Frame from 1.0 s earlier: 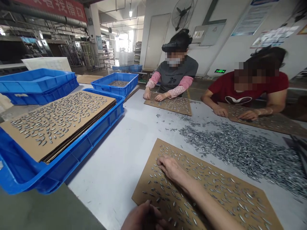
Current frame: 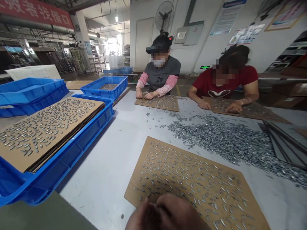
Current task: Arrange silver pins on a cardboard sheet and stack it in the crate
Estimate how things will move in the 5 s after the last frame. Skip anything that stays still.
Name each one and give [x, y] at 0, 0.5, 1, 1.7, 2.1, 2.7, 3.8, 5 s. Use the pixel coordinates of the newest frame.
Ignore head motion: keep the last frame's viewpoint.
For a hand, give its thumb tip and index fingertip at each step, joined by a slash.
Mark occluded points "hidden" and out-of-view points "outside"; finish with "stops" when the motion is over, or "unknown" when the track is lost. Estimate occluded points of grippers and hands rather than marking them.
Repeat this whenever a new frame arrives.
left hand: [147, 197]/[160, 210] [124, 183]/[129, 193] [120, 181]/[124, 189] [121, 181]/[124, 190] [121, 181]/[125, 190] stops

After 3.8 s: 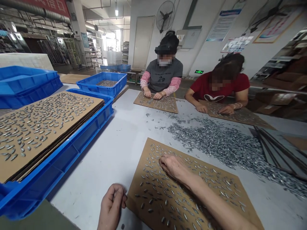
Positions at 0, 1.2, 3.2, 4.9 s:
handful of silver pins: hidden [122, 200] [155, 191] outside
left hand: [122, 186]/[125, 195] [123, 186]/[125, 194] [160, 174]/[157, 178] outside
right hand: [164, 162]/[165, 169] [163, 156]/[165, 162] [209, 143]/[207, 147] unknown

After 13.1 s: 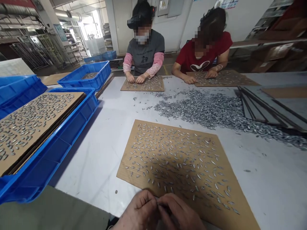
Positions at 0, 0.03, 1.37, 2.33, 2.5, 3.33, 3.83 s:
handful of silver pins: [156, 200] [156, 200] [158, 187] [157, 187] [156, 187] [153, 185] [123, 183]
left hand: [155, 197]/[153, 209] [153, 195]/[151, 207] [155, 183]/[157, 193] [152, 183]/[162, 191] [152, 183]/[164, 187] [149, 183]/[153, 192] [127, 179]/[126, 184]

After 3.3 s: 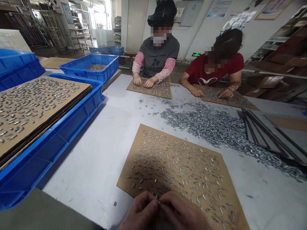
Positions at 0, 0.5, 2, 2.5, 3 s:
handful of silver pins: [159, 202] [125, 195] [132, 197] [136, 203] [142, 210]
left hand: [156, 200]/[156, 208] [132, 192]/[128, 196] [137, 195]/[137, 199] unknown
right hand: [165, 201]/[163, 205] [174, 192]/[171, 194] [159, 155]/[160, 162] unknown

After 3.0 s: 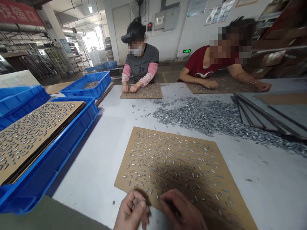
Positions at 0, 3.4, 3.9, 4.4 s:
right hand: [164, 202]/[162, 206] [166, 119]/[165, 120] [160, 121]/[159, 124] [164, 189]/[159, 194]

